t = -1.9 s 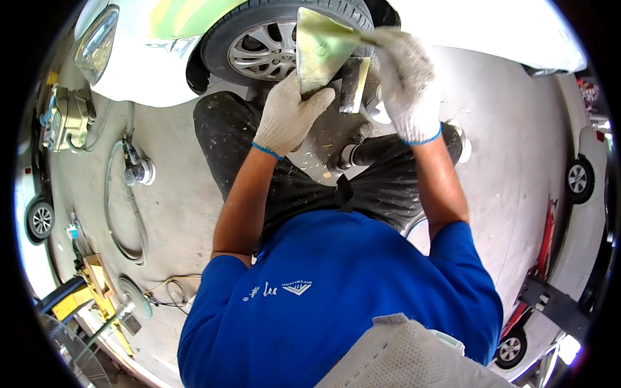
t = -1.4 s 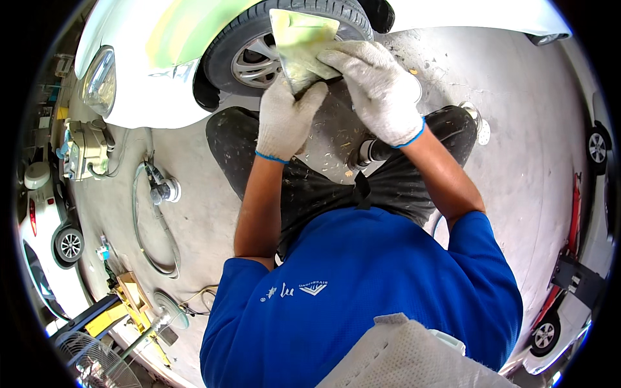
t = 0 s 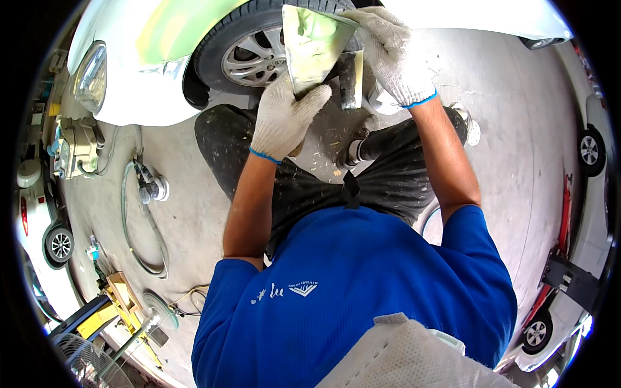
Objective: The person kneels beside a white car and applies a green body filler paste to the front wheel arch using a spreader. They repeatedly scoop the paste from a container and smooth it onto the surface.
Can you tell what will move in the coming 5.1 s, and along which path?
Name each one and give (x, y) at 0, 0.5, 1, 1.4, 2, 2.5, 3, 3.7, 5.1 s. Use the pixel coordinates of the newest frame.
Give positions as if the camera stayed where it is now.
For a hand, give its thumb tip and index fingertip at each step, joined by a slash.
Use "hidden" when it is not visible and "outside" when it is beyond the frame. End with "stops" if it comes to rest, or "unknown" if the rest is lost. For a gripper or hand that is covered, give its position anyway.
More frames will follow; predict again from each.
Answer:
triangular putty knife with wooden handle: (312, 47) (311, 49) (306, 43) (310, 54) (303, 50) (289, 64) (300, 59) (313, 53) (299, 81)
small rectangular filler spreader: (338, 17) (320, 39) (358, 19) (321, 45) (332, 81) (371, 38) (330, 27) (338, 23) (330, 94)
left hand: (328, 88)/(323, 75) (330, 88)/(324, 70) (321, 84)/(316, 68) (327, 89)/(322, 76) (302, 78)/(296, 37) (310, 95)/(305, 92) (315, 92)/(307, 85) (329, 93)/(325, 77) (309, 108)/(298, 73)
right hand: (371, 26)/(353, 11) (361, 52)/(341, 36) (369, 44)/(352, 27) (356, 55)/(339, 41) (351, 52)/(343, 40) (395, 25)/(386, 10) (365, 48)/(348, 34) (369, 29)/(351, 20) (336, 66)/(331, 62)

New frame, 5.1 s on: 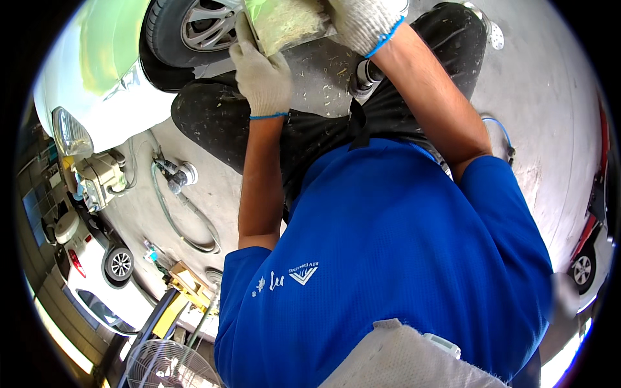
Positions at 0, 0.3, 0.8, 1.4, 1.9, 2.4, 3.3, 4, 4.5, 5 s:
triangular putty knife with wooden handle: (253, 24) (288, 33) (282, 22) (251, 43) (263, 33) (260, 30) (246, 26) (244, 25) (240, 14) (248, 12)
small rectangular filler spreader: (289, 23) hidden hidden hidden (295, 24) outside hidden outside (248, 22) outside
left hand: (278, 47)/(247, 18) (316, 42)/(310, 47) (307, 45)/(293, 29) (282, 53)/(269, 33) (270, 49)/(248, 39) (285, 50)/(274, 48) (275, 57)/(262, 35) (281, 56)/(273, 46) (274, 47)/(258, 32) (281, 48)/(269, 27)
right hand: outside outside outside outside (297, 2)/outside outside outside outside outside outside

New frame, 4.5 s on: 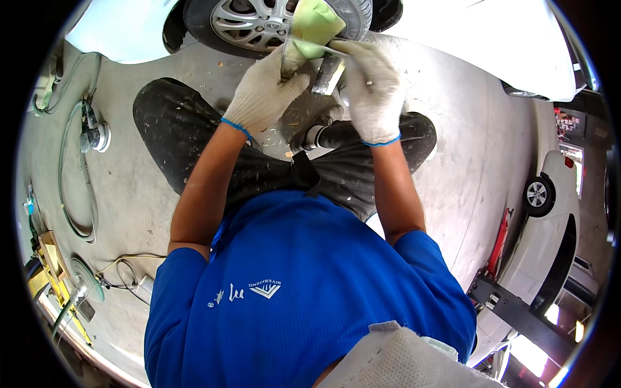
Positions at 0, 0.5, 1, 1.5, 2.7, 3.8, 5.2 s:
triangular putty knife with wooden handle: (310, 33) (325, 41) (328, 35) (294, 28) (308, 86) (302, 89) (305, 96)
small rectangular filler spreader: (320, 48) (371, 20) (359, 46) (343, 15) outside outside outside
left hand: (310, 78)/(302, 56) (324, 86)/(322, 62) (294, 76)/(306, 34) (295, 68)/(285, 56) (280, 96)/(296, 84) (278, 91)/(285, 90) (272, 102)/(278, 100)
right hand: (355, 55)/(346, 40) (386, 36)/(380, 21) (378, 40)/(366, 25) (359, 24)/(352, 13) outside outside outside

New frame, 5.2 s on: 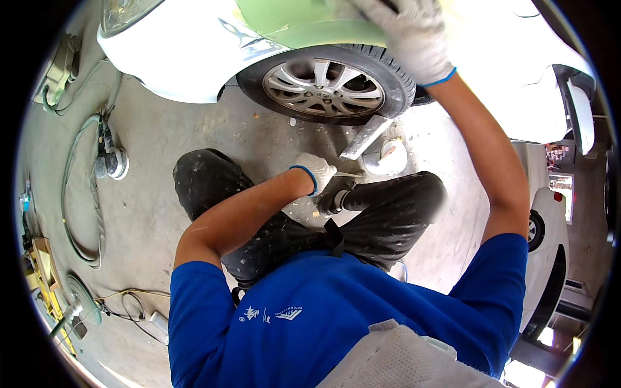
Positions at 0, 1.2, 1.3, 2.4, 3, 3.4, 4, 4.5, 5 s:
triangular putty knife with wooden handle: (349, 175) (346, 175) (346, 176) (328, 137) (349, 105) (411, 115) (398, 158) (398, 158) hidden
small rectangular filler spreader: (347, 8) (314, 34) (315, 42) (419, 77) (439, 140) (403, 206) (384, 172) hidden hidden
long dark steel smoothing blade: (367, 137) (367, 137) (367, 137) (367, 137) (367, 137) (367, 137) (367, 137) (348, 134) (341, 155)
left hand: (321, 177)/(323, 173) (317, 177)/(322, 173) (318, 178)/(322, 173) (313, 159)/(315, 148) (376, 162)/(373, 139) (445, 175)/(444, 176) (346, 131)/(342, 130) (347, 137)/(333, 135) (325, 162)/(322, 157)
right hand: (371, 30)/(350, 11) (347, 50)/(326, 34) (347, 56)/(327, 41) (426, 104)/(430, 80) (441, 155)/(440, 138) (409, 222)/(411, 204) (388, 183)/(384, 174) (406, 176)/(407, 167) (418, 138)/(418, 127)

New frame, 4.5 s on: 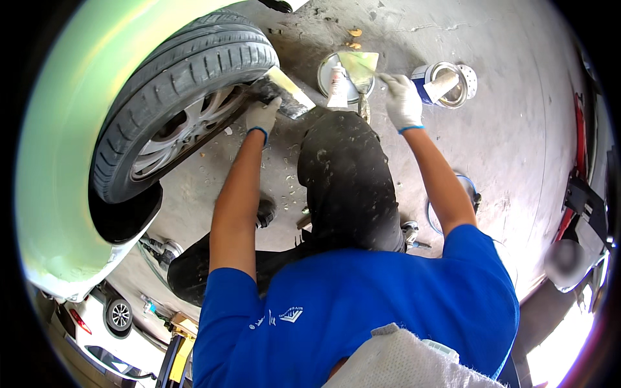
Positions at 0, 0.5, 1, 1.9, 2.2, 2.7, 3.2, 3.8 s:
long dark steel smoothing blade: (283, 92) (248, 178) (151, 261) (72, 236) (69, 241) (74, 246) (75, 242) (100, 220)
left hand: (282, 99)/(273, 103) (240, 199)/(238, 191) (161, 280)/(147, 274) (95, 246)/(73, 257) (93, 246)/(69, 256) (91, 254)/(67, 265) (94, 260)/(70, 271) (121, 232)/(94, 240)
right hand: (390, 89)/(382, 76) (303, 86)/(283, 72) (149, 263)/(139, 266) (55, 229)/(50, 246) (50, 237)/(51, 260) (51, 233)/(51, 257) (57, 228)/(57, 254) (77, 206)/(74, 236)

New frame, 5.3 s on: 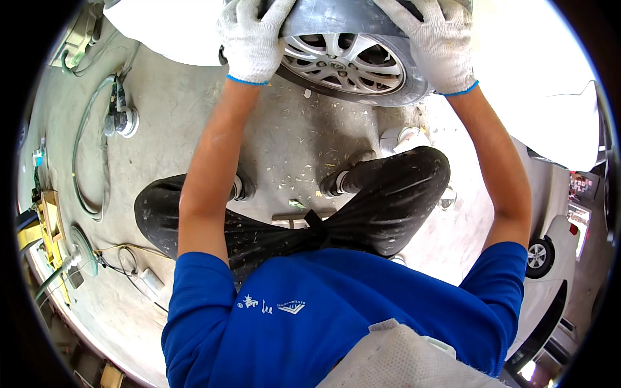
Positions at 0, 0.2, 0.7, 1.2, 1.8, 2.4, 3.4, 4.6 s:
long dark steel smoothing blade: (340, 16) (347, 27) (348, 32) outside outside outside outside outside
left hand: (278, 23)/outside (289, 29)/(319, 4) (294, 41)/(316, 19) outside (258, 7)/outside outside outside outside
right hand: (407, 22)/(378, 2) (403, 35)/(378, 17) (401, 47)/(380, 27) unknown

